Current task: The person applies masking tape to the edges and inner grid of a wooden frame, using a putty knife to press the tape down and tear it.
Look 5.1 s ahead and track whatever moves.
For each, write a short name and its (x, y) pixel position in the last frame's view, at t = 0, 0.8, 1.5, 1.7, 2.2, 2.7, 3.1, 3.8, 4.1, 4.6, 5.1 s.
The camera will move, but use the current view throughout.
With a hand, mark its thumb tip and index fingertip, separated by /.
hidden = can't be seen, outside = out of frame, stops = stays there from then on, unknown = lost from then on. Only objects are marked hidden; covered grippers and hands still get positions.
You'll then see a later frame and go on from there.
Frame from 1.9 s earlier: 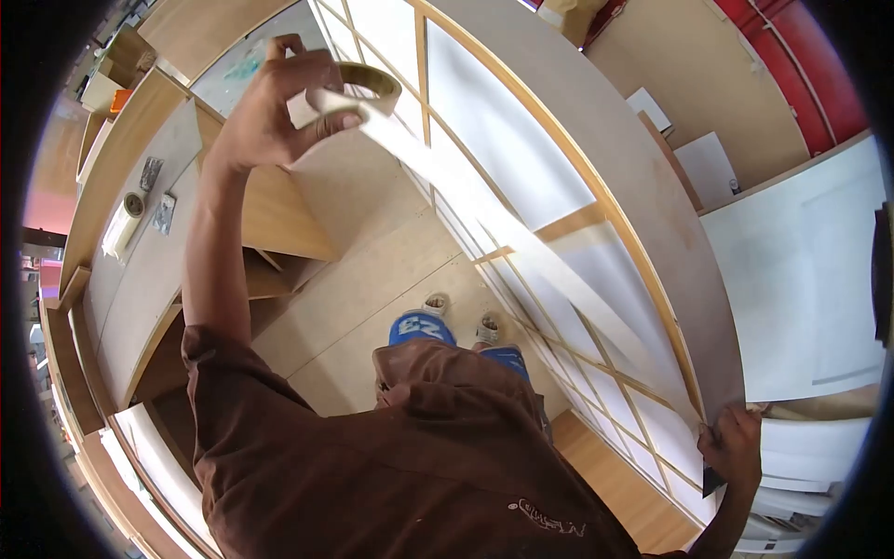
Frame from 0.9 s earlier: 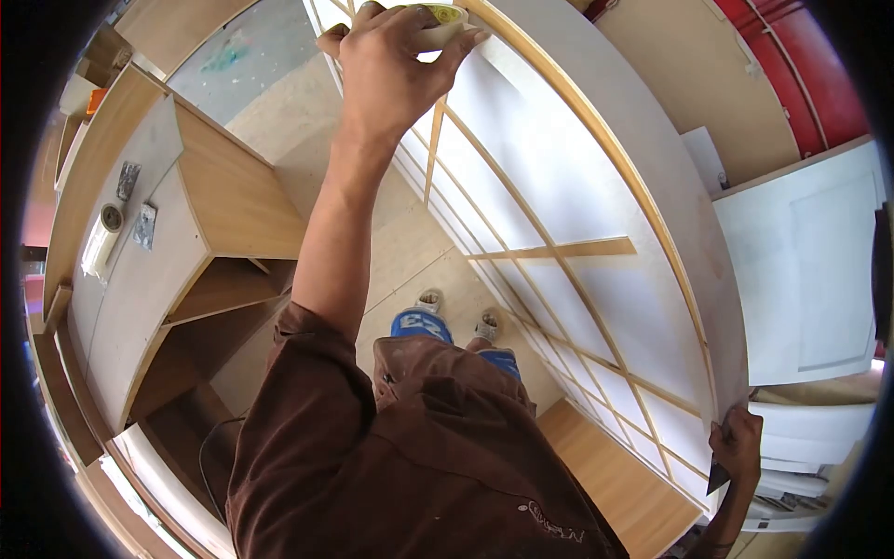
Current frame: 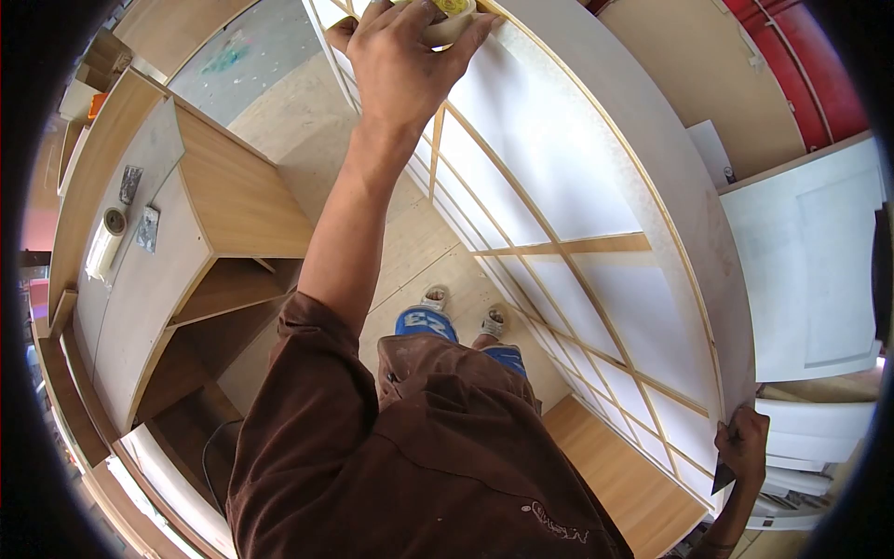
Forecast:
roll of masking tape: (441, 17) (444, 17) (441, 16) (438, 13) (258, 77) (424, 17) (434, 19) (438, 15) (434, 13) (373, 13) (248, 79)
left hand: (491, 27)/(450, 8) (491, 29)/(447, 13) (496, 22)/(452, 10) (480, 18)/(435, 9) (294, 76)/(269, 80) (470, 24)/(420, 16) (482, 25)/(425, 21) (489, 25)/(435, 16) (482, 15)/(444, 2) (420, 3)/outside (274, 47)/(246, 59)

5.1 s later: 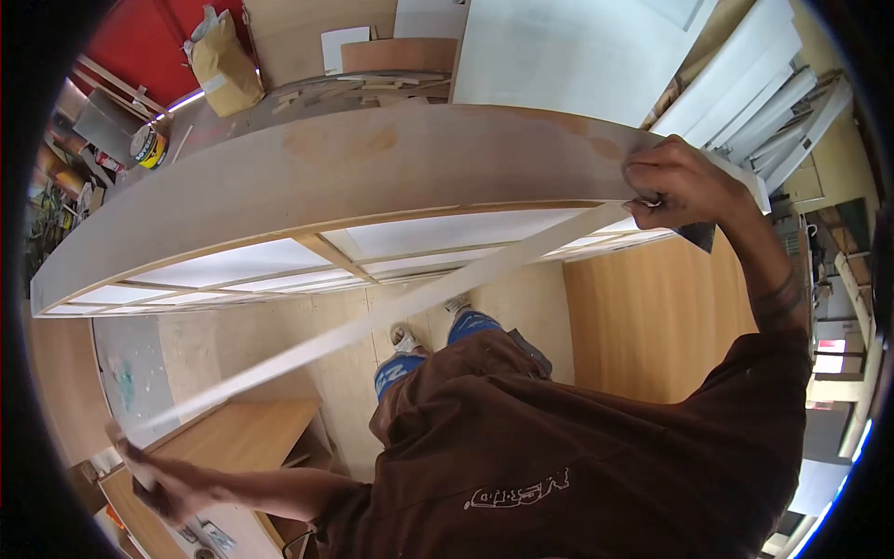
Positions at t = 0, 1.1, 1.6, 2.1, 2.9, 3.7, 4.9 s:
roll of masking tape: (131, 456) (171, 540) (115, 389) (120, 339) (122, 322) stops
metal putty knife: (698, 235) (700, 235) (699, 235) (700, 237) (698, 239) (642, 236) (570, 236)
left hand: (118, 440)/(121, 447) (188, 547)/(188, 548) (113, 356)/(118, 372) (119, 299)/(120, 324) (121, 279)/(117, 299) (123, 283)/(120, 309) (125, 279)/(125, 311)
right hand: (637, 206)/(652, 186) (638, 205)/(654, 187) (638, 206)/(653, 185) (635, 207)/(656, 186) (620, 212)/(651, 192) (550, 217)/(583, 193) (443, 214)/(491, 185)

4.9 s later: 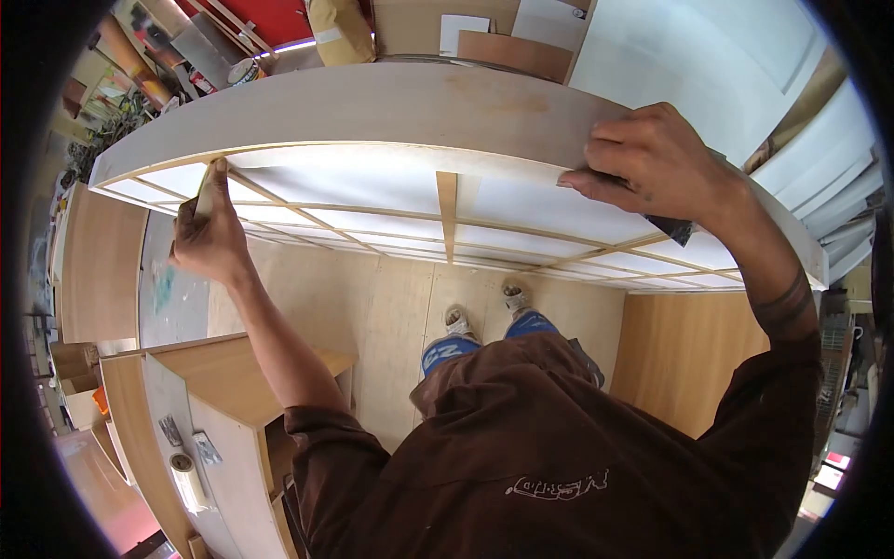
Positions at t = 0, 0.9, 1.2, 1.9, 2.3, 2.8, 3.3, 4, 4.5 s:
metal putty knife: (673, 228) (625, 214) (605, 208) (485, 183) (446, 177) (427, 171) (415, 171) (347, 148) (338, 146)
right hand: (574, 179)/(616, 169) (507, 165)/(554, 152) (484, 161)/(530, 148) (360, 147)/(401, 130) (321, 150)/(363, 129) (305, 148)/(350, 127) (295, 152)/(341, 128) (241, 154)/(272, 123) (232, 157)/(266, 125)

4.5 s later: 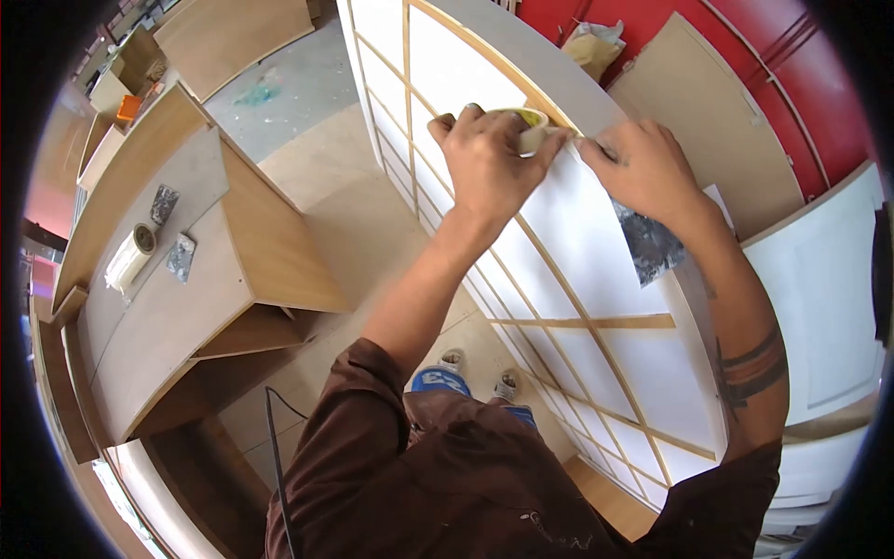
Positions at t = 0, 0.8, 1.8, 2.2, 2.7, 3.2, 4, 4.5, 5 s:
roll of masking tape: (517, 130) (494, 141) outside outside outside stops
metal putty knife: (651, 245) (650, 247) (659, 261) (646, 274) (657, 343) (643, 310) (544, 143) (416, 40) (415, 36)
left hand: (560, 133)/(527, 132) (486, 174)/(488, 150) outside outside outside outside outside outside outside
right hand: (581, 144)/(612, 156) (587, 152)/(604, 165) (624, 215)/(645, 216) (633, 221)/(644, 210) (655, 279)/(663, 263) (649, 241)/(658, 230) (587, 112)/(594, 110) (457, 25)/(477, 8) (444, 21)/(459, 13)

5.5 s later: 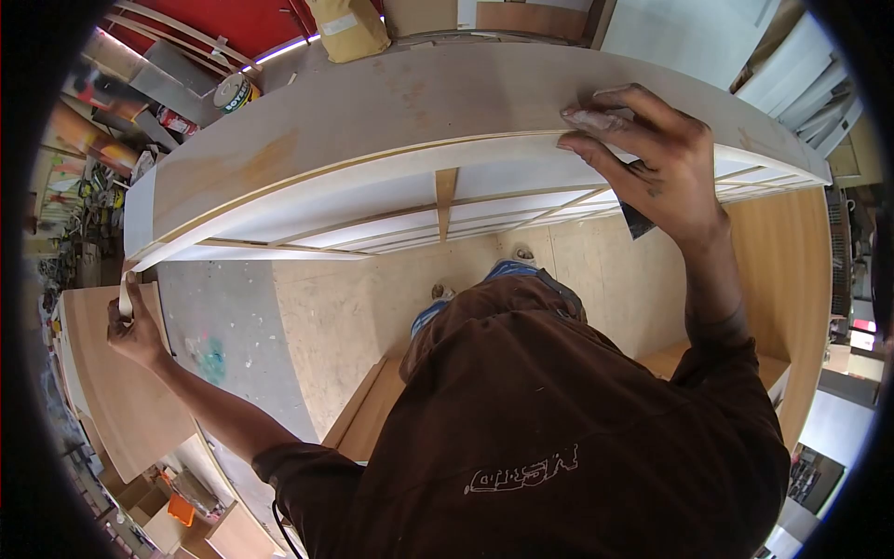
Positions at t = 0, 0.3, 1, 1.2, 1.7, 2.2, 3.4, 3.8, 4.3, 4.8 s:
roll of masking tape: (126, 293) (126, 295) (127, 301) (128, 300) (130, 294) (131, 289) (131, 318) (129, 306) stops
metal putty knife: (637, 215) (637, 213) (690, 192) (718, 197) (620, 240) (451, 255) (443, 246) stops
left hand: (129, 271)/(132, 289) (131, 275)/(133, 292) (132, 281)/(134, 299) (131, 283)/(131, 304) (135, 272)/(132, 291) (136, 266)/(125, 278) (133, 297)/(134, 318) (132, 284)/(133, 306) stops
right hand: (575, 144)/(581, 122) (574, 142)/(582, 122) (670, 135)/(674, 126) (715, 143)/(716, 134) (594, 163)/(600, 139) (363, 175)/(354, 139) (350, 178)/(355, 144) stops

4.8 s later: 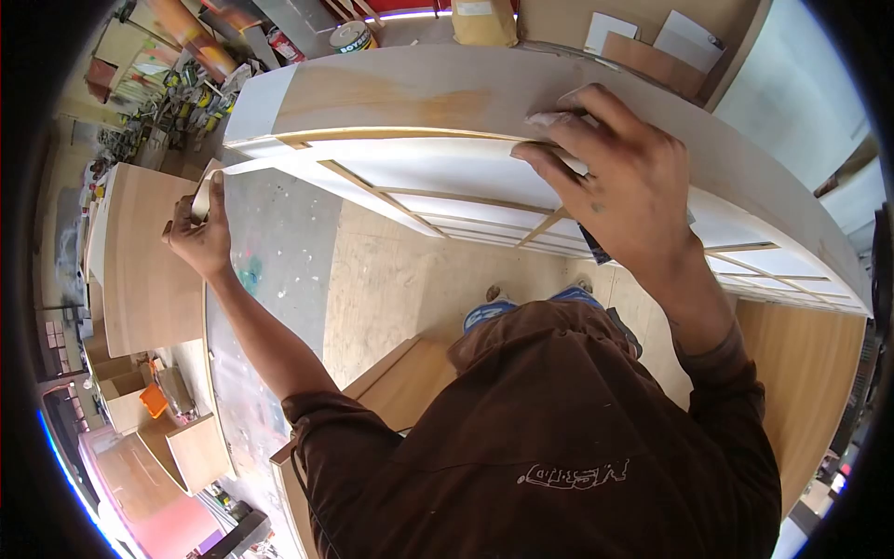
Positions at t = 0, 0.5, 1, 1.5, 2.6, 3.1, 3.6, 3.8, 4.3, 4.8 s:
roll of masking tape: (205, 191) (207, 191) (216, 180) (221, 173) (219, 171) (221, 175) (223, 176) (227, 183) (225, 178) (224, 171)
metal putty knife: (596, 247) (590, 241) (517, 223) (420, 206) (390, 191) (374, 185) (376, 186) (377, 183) (369, 189) (353, 201)
left hand: (217, 170)/(208, 197) (224, 170)/(212, 184) (233, 160)/(218, 172) (235, 159)/(223, 175) (239, 153)/(218, 170) (237, 157)/(219, 175) (240, 159)/(226, 176) (241, 166)/(228, 181) (238, 161)/(229, 177) (239, 161)/(222, 168)
right hand: (531, 152)/(546, 128) (525, 149)/(538, 125) (441, 135)/(445, 106) (331, 139)/(338, 118) (305, 131)/(316, 109) (288, 134)/(298, 108) (281, 133)/(298, 101) (285, 133)/(305, 101) stops

